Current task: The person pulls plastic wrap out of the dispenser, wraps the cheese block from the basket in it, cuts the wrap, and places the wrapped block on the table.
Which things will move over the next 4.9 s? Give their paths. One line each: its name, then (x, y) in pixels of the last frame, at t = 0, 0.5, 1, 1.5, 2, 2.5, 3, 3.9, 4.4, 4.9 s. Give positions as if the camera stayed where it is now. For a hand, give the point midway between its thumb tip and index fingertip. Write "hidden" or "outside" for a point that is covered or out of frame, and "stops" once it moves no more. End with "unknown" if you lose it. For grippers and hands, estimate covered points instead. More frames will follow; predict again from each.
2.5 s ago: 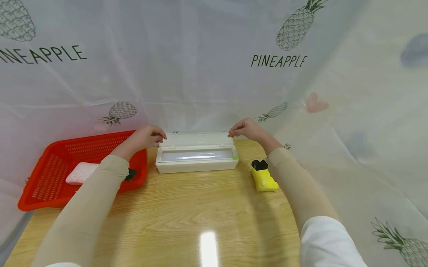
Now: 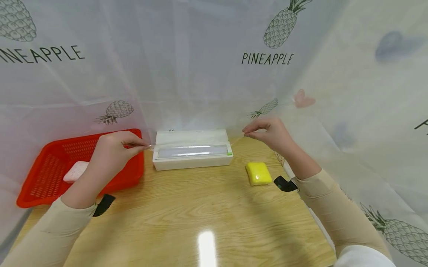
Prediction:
white square cheese block: (76, 172) (76, 172) (76, 172) (76, 172) (76, 172) (76, 172) (76, 172) (76, 172) (81, 169) (86, 167)
clear plastic wrap sheet: (195, 145) (196, 164) (197, 190) (197, 198) stops
left hand: (145, 149) (142, 186) (150, 233) (156, 246) (159, 248) (159, 250) (148, 217) (98, 176) unknown
right hand: (246, 135) (255, 168) (252, 211) (243, 227) (241, 231) (240, 234) (227, 206) (176, 183) (171, 191) (171, 195)

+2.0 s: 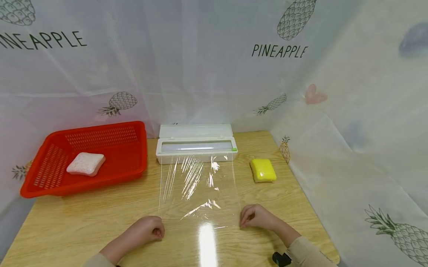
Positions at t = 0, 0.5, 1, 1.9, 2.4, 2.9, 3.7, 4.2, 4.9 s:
white square cheese block: (86, 164) (86, 164) (86, 164) (86, 164) (86, 161) (87, 159) (100, 152) (125, 147) (177, 170)
left hand: (161, 243) (160, 245) (150, 212) (100, 169) unknown
right hand: (243, 230) (242, 233) (230, 205) (179, 179) (174, 187) (173, 191) (173, 179) (180, 175) (201, 172)

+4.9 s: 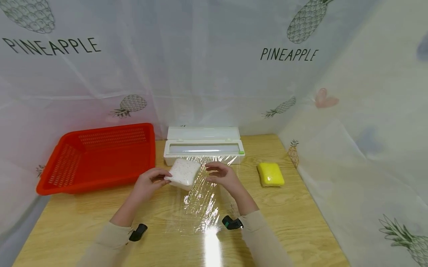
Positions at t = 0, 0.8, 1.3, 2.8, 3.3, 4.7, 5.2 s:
white square cheese block: (183, 173) (205, 195) (207, 200) (206, 197) stops
left hand: (169, 181) (190, 191) (196, 200) (168, 239) (166, 236) (166, 204) (168, 204)
right hand: (207, 175) (215, 196) (215, 203) (247, 226) (247, 230) (246, 198) (243, 195)

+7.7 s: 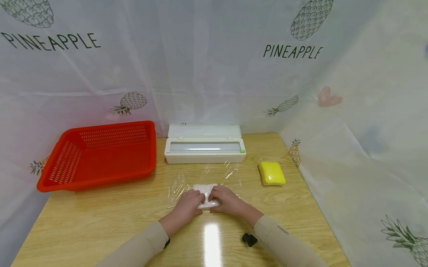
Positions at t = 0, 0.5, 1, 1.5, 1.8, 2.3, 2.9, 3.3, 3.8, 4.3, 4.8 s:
white square cheese block: (206, 196) (205, 193) (207, 188) (207, 181) (207, 178) (205, 176) stops
clear plastic wrap sheet: (205, 185) (205, 184) (206, 180) (207, 176) (206, 175) stops
left hand: (202, 212) (202, 206) (203, 198) (202, 187) (201, 182) (198, 178) (198, 173) (189, 173) (175, 178) (176, 179) (174, 176)
right hand: (210, 210) (210, 204) (211, 196) (212, 188) (212, 182) (212, 177) (212, 173) (225, 172) (241, 181) (238, 179) (239, 176)

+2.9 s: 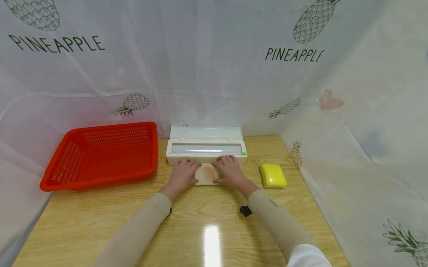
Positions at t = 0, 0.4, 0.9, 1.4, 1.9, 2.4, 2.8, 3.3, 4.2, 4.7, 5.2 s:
clear plastic wrap sheet: (206, 174) (206, 174) (206, 174) (206, 174) (206, 174) (206, 174) (206, 174) (206, 173) (207, 173) (208, 173) (221, 164)
left hand: (199, 175) (190, 174) (176, 179) (177, 180) (175, 177) (175, 176) (175, 175) (177, 175) (176, 180) (176, 181) (183, 171)
right hand: (213, 174) (226, 173) (242, 182) (239, 180) (240, 177) (239, 176) (240, 176) (238, 175) (241, 177) (241, 178) (249, 165)

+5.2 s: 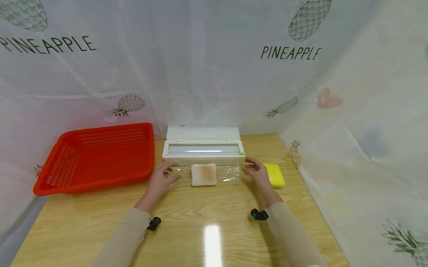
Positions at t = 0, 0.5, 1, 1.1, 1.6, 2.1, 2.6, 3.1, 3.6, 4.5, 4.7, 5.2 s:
green sliding cutter tab: (241, 153) (241, 153) (241, 153) (241, 153) (242, 154) (240, 153) (236, 154) (225, 153) (214, 153) (193, 154) (187, 153) (178, 154)
left hand: (180, 172) (212, 162) (234, 156) (237, 156) (244, 155) (241, 156) (236, 156) (226, 156) (214, 156) (192, 157) (186, 156) (175, 155)
right hand: (246, 165) (242, 155) stops

